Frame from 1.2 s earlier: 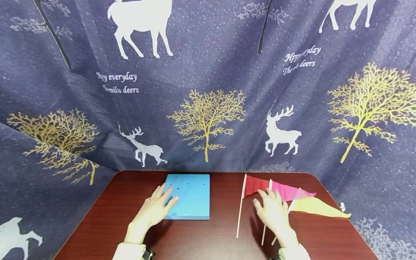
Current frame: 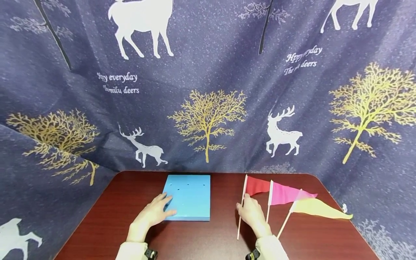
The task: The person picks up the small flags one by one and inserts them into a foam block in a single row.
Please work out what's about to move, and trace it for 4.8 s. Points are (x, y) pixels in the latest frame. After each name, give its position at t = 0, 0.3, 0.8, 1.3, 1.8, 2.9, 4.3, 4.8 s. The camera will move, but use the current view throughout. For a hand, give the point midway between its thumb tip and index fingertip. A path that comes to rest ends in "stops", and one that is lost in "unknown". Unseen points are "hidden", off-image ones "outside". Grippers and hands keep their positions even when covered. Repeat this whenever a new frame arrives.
red pennant flag: (251, 188) (251, 188) (251, 188) (244, 186) (244, 181) (229, 159) (205, 153) (198, 148)
right hand: (241, 203) (241, 201) (242, 206) (240, 207) (238, 203) (213, 179) (192, 170) (185, 164)

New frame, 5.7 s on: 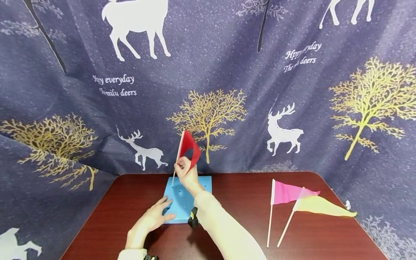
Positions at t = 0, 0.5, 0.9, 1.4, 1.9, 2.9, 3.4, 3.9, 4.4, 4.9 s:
red pennant flag: (185, 147) (180, 148) (176, 149) (175, 156) (175, 157) (163, 160) stops
right hand: (174, 164) (173, 166) (170, 166) (172, 173) (172, 172) (180, 179) (202, 183) (235, 191) (258, 201) (268, 216)

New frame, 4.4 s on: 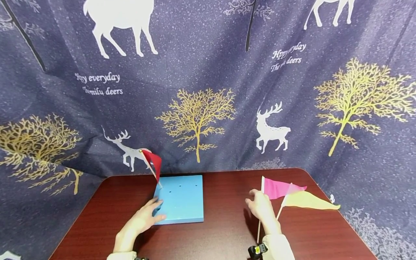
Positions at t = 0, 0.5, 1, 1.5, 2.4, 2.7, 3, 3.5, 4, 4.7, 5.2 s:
pink pennant flag: (270, 191) (270, 191) (270, 193) (260, 192) (258, 188) (255, 183) (257, 177) (256, 168) (247, 165) (236, 158) (226, 151)
right hand: (248, 198) (258, 212) (261, 216) (257, 218) (257, 215) (257, 210) (257, 205) (251, 198) (241, 194) (221, 183) (209, 174)

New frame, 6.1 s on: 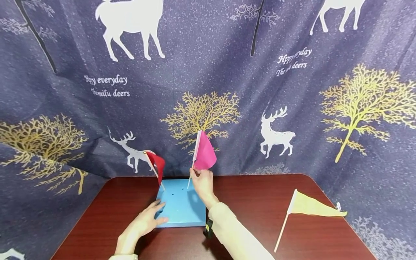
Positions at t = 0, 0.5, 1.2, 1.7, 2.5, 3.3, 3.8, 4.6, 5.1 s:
pink pennant flag: (202, 157) (197, 156) (188, 158) (191, 159) (196, 158) stops
right hand: (190, 170) (185, 170) (182, 177) (182, 176) (181, 178) (212, 198) (247, 209) (286, 224) (288, 226)

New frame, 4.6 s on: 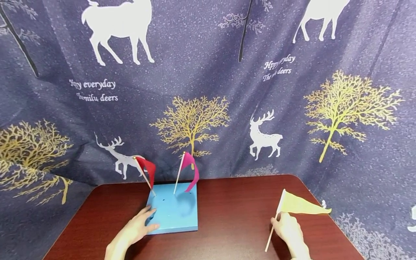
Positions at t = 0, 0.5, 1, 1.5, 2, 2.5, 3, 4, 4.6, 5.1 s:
yellow pennant flag: (290, 205) (289, 204) (282, 199) (270, 190) (271, 175) (269, 165) (242, 159) (203, 157) (200, 156) (196, 159)
right hand: (275, 224) (277, 225) (278, 223) (267, 216) (258, 198) (244, 187) (224, 183) (193, 175) (191, 175) (190, 180)

